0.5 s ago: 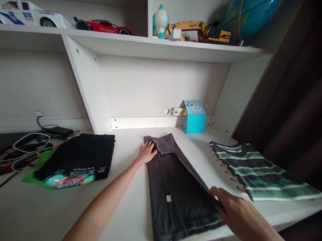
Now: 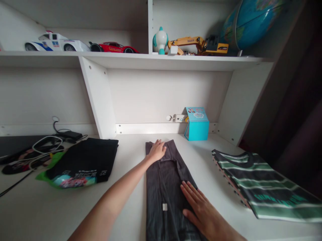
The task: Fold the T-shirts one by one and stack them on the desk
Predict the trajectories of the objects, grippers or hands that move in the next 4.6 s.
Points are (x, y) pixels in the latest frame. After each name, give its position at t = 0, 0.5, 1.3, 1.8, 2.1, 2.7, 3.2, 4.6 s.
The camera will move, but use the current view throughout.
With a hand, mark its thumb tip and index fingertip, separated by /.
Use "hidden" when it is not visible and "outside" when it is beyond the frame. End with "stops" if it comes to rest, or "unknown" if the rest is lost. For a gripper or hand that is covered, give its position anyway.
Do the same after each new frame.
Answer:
dark gray printed T-shirt: (170, 184) (169, 182) (171, 186) (168, 193) (169, 172) (169, 170) (170, 154) (172, 185)
left hand: (165, 147)/(165, 143) (179, 154)/(173, 145) outside/(167, 223) unknown
right hand: (184, 208)/(182, 186) (185, 229)/(180, 198) outside/(194, 206) (225, 226)/(209, 209) (181, 154)/(182, 155) (177, 151)/(178, 149) (201, 170)/(195, 160) (180, 161)/(182, 161)

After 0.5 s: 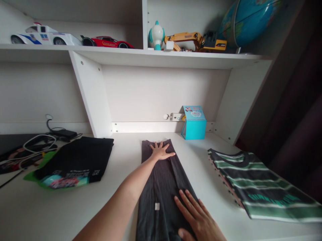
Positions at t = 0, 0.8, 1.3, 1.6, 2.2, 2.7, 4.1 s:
dark gray printed T-shirt: (164, 182) (165, 187) (161, 194) (164, 172) (164, 170) (163, 155) (166, 185)
left hand: (175, 154)/(169, 144) outside/(158, 226) unknown
right hand: (178, 231)/(174, 199) outside/(187, 207) (217, 229)/(201, 211) (176, 154)/(177, 155) (173, 151)/(175, 149) (194, 172)/(189, 161) (175, 161)/(177, 161)

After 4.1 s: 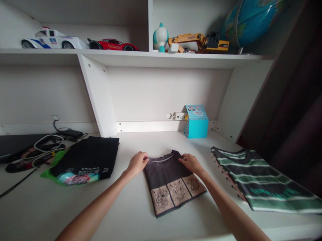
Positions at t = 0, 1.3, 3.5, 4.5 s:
dark gray printed T-shirt: (172, 181) (259, 178) (257, 191) (257, 191)
black T-shirt with white lettering: (88, 156) (88, 156) (92, 158) (133, 178)
left hand: (147, 159)/(147, 160) (194, 164)/(199, 155) (95, 139)/(94, 142) outside
right hand: (180, 158)/(181, 158) (246, 169)/(236, 160) (209, 163)/(206, 158) outside/(144, 240)

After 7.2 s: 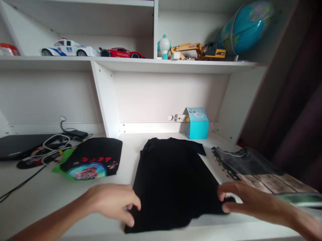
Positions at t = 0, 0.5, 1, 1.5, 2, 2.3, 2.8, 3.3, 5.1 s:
black T-shirt with white lettering: (174, 181) (172, 181) (168, 176) (170, 170) (169, 171) (169, 168) (171, 177) (176, 176) (181, 178)
left hand: (136, 216)/(141, 210) (155, 154)/(153, 149) (155, 150)/(152, 145) (154, 150)/(150, 143) unknown
right hand: (223, 201)/(220, 197) (183, 168)/(183, 159) (185, 169)/(184, 159) (178, 145)/(181, 141) (167, 149)/(170, 143) (148, 204)/(145, 180) (209, 202)/(207, 183) (197, 169)/(195, 162) unknown

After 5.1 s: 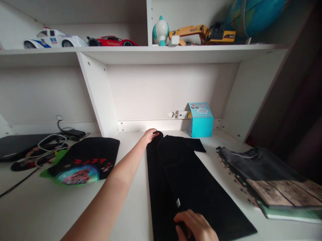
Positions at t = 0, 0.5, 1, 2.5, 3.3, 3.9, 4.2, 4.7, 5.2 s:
black T-shirt with white lettering: (181, 181) (182, 180) (181, 177) (175, 183) (173, 178) (173, 179) (174, 182) (174, 183) (170, 184)
left hand: (157, 130)/(156, 130) (162, 138)/(163, 136) (165, 150)/(161, 143) (156, 142)/(159, 141) (155, 145)/(155, 139) (157, 145)/(155, 139) (153, 143)/(151, 136) outside/(176, 229) outside/(170, 230)

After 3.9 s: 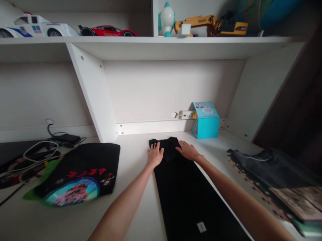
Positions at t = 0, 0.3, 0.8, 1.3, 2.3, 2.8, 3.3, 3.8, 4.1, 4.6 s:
black T-shirt with white lettering: (184, 187) (187, 193) (194, 200) (190, 201) (186, 209) outside (182, 192) (180, 188) (197, 144) (191, 196)
left hand: (163, 149)/(159, 143) (159, 148)/(155, 140) outside outside outside outside (160, 162)/(164, 156) (165, 160)/(164, 155) (167, 149)/(173, 136) (176, 209)/(180, 197)
right hand: (177, 148)/(178, 142) (220, 205)/(205, 187) outside/(196, 222) outside/(191, 225) outside outside (193, 160)/(187, 157) (192, 155)/(194, 154) (231, 154)/(226, 139) (220, 212)/(206, 202)

